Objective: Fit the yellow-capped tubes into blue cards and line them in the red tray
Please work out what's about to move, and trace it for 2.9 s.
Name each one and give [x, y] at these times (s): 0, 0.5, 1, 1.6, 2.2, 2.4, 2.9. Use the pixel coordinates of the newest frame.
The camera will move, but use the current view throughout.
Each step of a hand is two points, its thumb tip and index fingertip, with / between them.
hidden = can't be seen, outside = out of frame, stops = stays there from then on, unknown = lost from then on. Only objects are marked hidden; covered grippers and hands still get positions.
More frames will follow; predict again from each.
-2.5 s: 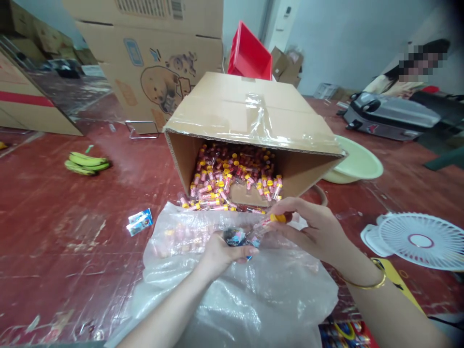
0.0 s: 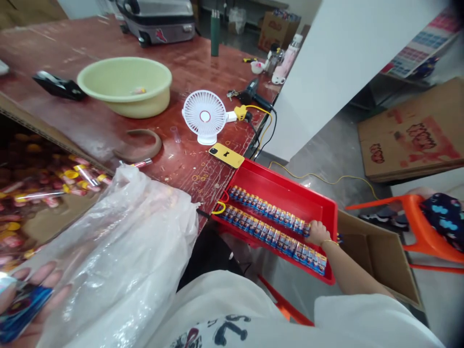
right hand: [303, 222]/[306, 223] [267, 204]/[269, 189] unknown

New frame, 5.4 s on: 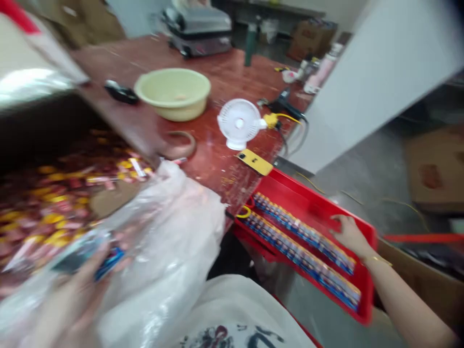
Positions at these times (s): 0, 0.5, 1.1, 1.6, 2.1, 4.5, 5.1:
stack of blue cards: hidden [47, 299] [45, 288] [39, 292] [37, 281] [75, 304] outside
yellow-capped tube: hidden [93, 191] [35, 232] [25, 258] [62, 267] hidden hidden
right hand: [326, 230]/[330, 220] [83, 197]/[89, 195] [26, 237]/[42, 215] [34, 258]/[20, 246] [70, 311]/[53, 257] [294, 223]/[293, 212] [117, 185]/[120, 174]

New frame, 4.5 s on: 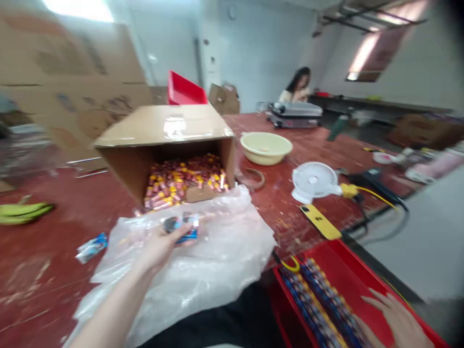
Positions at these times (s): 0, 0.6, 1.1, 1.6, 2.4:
stack of blue cards: [182, 229] [160, 247] [171, 262] [178, 250] [179, 232]
yellow-capped tube: hidden [215, 180] [201, 214] [193, 220] [194, 210]
left hand: [192, 224]/[190, 224] [167, 236]/[180, 239] [185, 258]/[188, 262] [192, 244]/[195, 247] [193, 225]/[195, 232]
right hand: [362, 318]/[363, 301] [209, 183]/[213, 178] [197, 221]/[207, 208] [192, 221]/[199, 211] [193, 208]/[202, 202]

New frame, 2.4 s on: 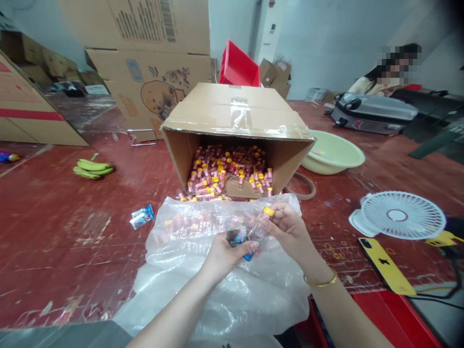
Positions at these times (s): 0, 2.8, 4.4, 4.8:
stack of blue cards: [241, 242] [229, 247] [214, 245] [216, 247]
left hand: [261, 241]/[256, 246] [246, 243]/[241, 232] [221, 238]/[228, 240] [224, 242]/[229, 242]

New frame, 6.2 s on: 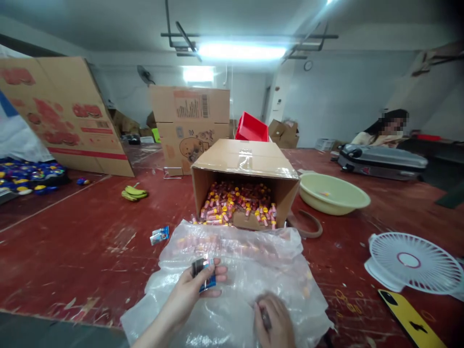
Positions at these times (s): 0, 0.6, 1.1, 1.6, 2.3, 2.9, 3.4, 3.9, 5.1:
stack of blue cards: [204, 274] [186, 298] [199, 272] [206, 242] [232, 253] [233, 253] [232, 241] [232, 247] hidden
yellow-capped tube: hidden hidden hidden [218, 224] [253, 231] [247, 240] [242, 248] [247, 249] hidden
left hand: [216, 262]/[219, 261] [196, 285]/[204, 277] [209, 269]/[215, 269] [213, 235]/[216, 240] [246, 260]/[239, 260] [246, 248]/[249, 254] [244, 231]/[250, 243] [245, 244]/[248, 249] unknown
right hand: [259, 308]/[259, 314] [259, 309]/[258, 315] [262, 279]/[261, 277] [217, 226]/[216, 223] [256, 234]/[257, 226] [251, 235]/[256, 236] [232, 266]/[243, 240] [235, 266]/[247, 240] unknown

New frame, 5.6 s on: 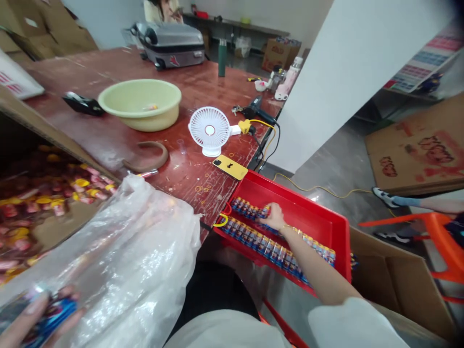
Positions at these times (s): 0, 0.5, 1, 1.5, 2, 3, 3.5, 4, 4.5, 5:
yellow-capped tube: hidden hidden [78, 208] outside outside [98, 259] hidden hidden hidden hidden
right hand: [261, 220]/[268, 209] [240, 211]/[244, 198] [75, 217]/[73, 214] outside outside [96, 279]/[96, 236] unknown

